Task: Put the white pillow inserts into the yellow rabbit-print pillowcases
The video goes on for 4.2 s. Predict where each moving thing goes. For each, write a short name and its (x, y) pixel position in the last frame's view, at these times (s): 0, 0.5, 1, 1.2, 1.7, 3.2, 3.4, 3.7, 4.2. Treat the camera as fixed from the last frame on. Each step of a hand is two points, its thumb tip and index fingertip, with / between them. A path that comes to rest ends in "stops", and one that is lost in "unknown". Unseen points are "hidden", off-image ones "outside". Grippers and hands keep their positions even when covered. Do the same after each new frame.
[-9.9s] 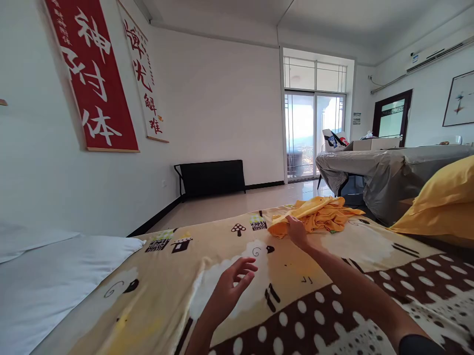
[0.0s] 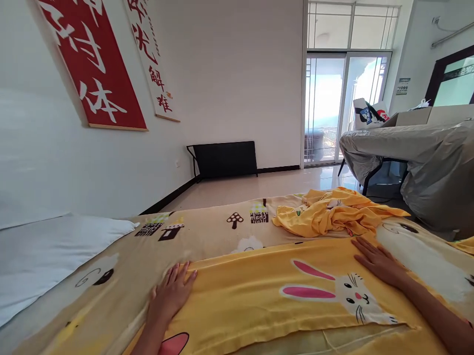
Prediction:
empty yellow rabbit-print pillowcase: (285, 311) (295, 345) (292, 324) (294, 324) (294, 333) (289, 311) (289, 327) (288, 349) (293, 349)
left hand: (189, 275)/(184, 264) (194, 269)/(190, 261) (268, 269)/(270, 254) (274, 276)/(271, 258) (197, 289)/(190, 272) unknown
right hand: (356, 256)/(353, 240) (357, 254)/(353, 240) (286, 267)/(280, 258) (276, 276)/(271, 260) (364, 264)/(359, 248) outside/(451, 315) outside outside outside

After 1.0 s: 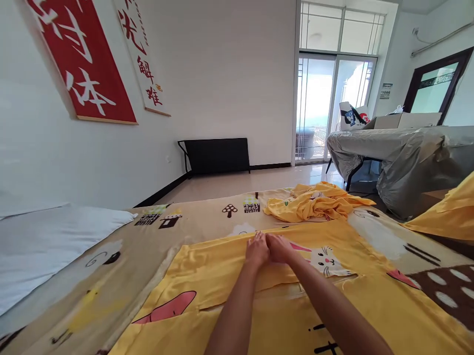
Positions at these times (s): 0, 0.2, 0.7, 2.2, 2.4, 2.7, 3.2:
empty yellow rabbit-print pillowcase: (278, 294) (280, 294) (279, 301) (275, 284) (275, 295) (274, 307) (277, 307)
left hand: (258, 247)/(260, 236) (263, 252)/(261, 240) (198, 265)/(191, 253) unknown
right hand: (272, 244)/(268, 239) (264, 252)/(260, 240) (334, 241)/(332, 230) (398, 286)/(388, 270) (424, 305)/(405, 286) (466, 338)/(446, 326) (462, 337)/(444, 326)

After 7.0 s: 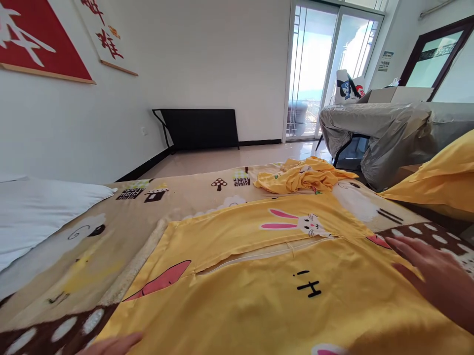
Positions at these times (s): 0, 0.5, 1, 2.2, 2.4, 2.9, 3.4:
empty yellow rabbit-print pillowcase: (270, 276) (271, 276) (270, 269) (274, 270) (275, 267) (272, 265) (263, 264)

